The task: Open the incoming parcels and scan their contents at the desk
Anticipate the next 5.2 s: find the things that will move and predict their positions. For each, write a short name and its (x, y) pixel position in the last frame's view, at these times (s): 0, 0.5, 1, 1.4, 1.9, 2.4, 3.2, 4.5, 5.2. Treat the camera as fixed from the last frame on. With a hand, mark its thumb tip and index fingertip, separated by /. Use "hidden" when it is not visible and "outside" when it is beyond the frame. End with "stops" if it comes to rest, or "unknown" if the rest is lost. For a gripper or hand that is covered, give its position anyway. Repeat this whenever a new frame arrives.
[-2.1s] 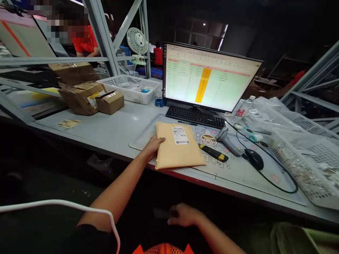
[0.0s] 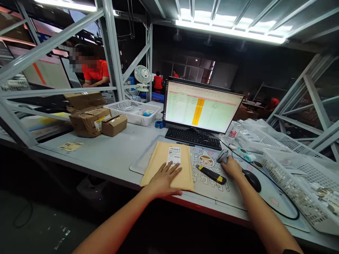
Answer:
grey barcode scanner: (224, 157) (227, 161) (230, 164) stops
black and yellow utility knife: (211, 174) (211, 174) (211, 174) (211, 174) (211, 173) (209, 164) (213, 172) stops
left hand: (181, 194)/(182, 168) (182, 191)/(181, 168) (183, 192)/(181, 169) (182, 192)/(181, 169) (177, 187)/(175, 181) (181, 187)/(176, 182) (198, 179)/(194, 178) (189, 192)/(193, 182) (183, 196)/(186, 186)
right hand: (222, 163)/(227, 160) (213, 148)/(212, 144) (205, 145)/(208, 144) (204, 146)/(207, 145) (203, 172)/(204, 167) (205, 166)/(204, 163) (174, 160)/(171, 154) stops

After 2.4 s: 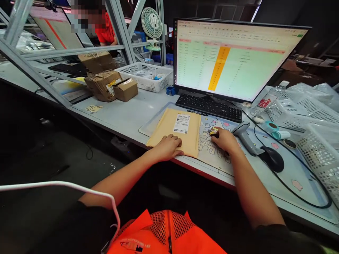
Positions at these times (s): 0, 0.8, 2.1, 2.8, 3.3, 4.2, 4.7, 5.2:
black and yellow utility knife: (217, 135) (221, 145) stops
left hand: (183, 153)/(179, 148) (203, 148)/(199, 146) (189, 158)/(195, 150) (182, 160)/(186, 153) (175, 157)/(173, 160) (158, 158)/(157, 160) (158, 159)/(161, 157) (169, 156)/(171, 157)
right hand: (213, 138)/(214, 134) (181, 127)/(178, 121) stops

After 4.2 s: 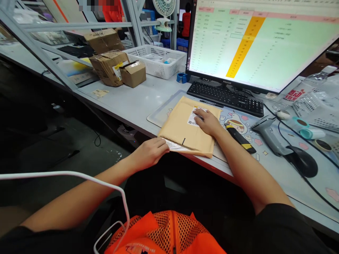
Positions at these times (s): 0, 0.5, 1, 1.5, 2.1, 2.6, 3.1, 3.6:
yellow padded mailer: (191, 126) (190, 127) (190, 128) (184, 127) (182, 129) (195, 116) (203, 111) (234, 118)
left hand: (169, 150)/(167, 151) (167, 151)/(171, 148) (181, 148)/(182, 150) (164, 134)/(157, 129) (154, 126)/(157, 119) (174, 108)/(170, 98) (181, 102)/(178, 92) (178, 103)/(178, 95)
right hand: (196, 118)/(192, 112) (195, 118)/(192, 112) (195, 118)/(192, 112) (185, 124)/(187, 115) (207, 113)/(209, 121) (217, 105)/(216, 109) (231, 102)/(232, 108) (283, 99)/(282, 106)

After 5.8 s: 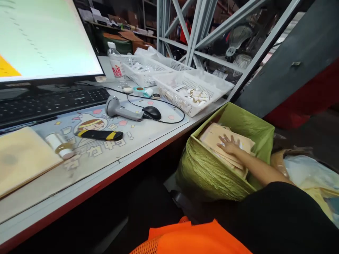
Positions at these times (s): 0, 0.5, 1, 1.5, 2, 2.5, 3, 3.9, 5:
yellow padded mailer: (227, 146) (227, 153) (216, 149) hidden hidden hidden hidden hidden hidden
grey barcode scanner: (122, 111) (122, 111) (122, 111) (122, 111) (120, 111) (115, 110) stops
yellow beauty sachet: hidden hidden outside (0, 174) outside outside outside outside outside
right hand: (217, 144)/(219, 137) (216, 147)/(220, 144) (184, 97)/(185, 94) (95, 102)/(102, 98) (122, 119)/(129, 113) (123, 117)/(126, 114) stops

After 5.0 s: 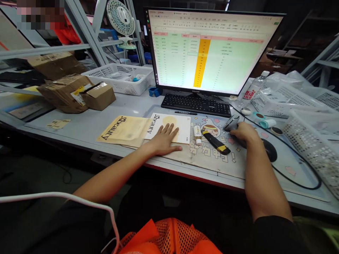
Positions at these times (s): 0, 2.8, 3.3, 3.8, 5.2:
grey barcode scanner: (233, 126) hidden hidden (222, 122) (228, 130)
black computer mouse: (270, 150) (270, 150) (270, 150) (270, 150) (262, 144)

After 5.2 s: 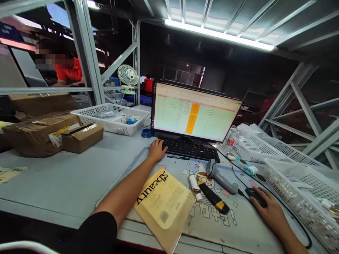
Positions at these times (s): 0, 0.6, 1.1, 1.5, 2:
black computer mouse: (257, 197) (257, 196) (257, 197) (259, 190) hidden
left hand: (167, 144)/(164, 139) (170, 147)/(167, 141) (170, 148)/(167, 142) stops

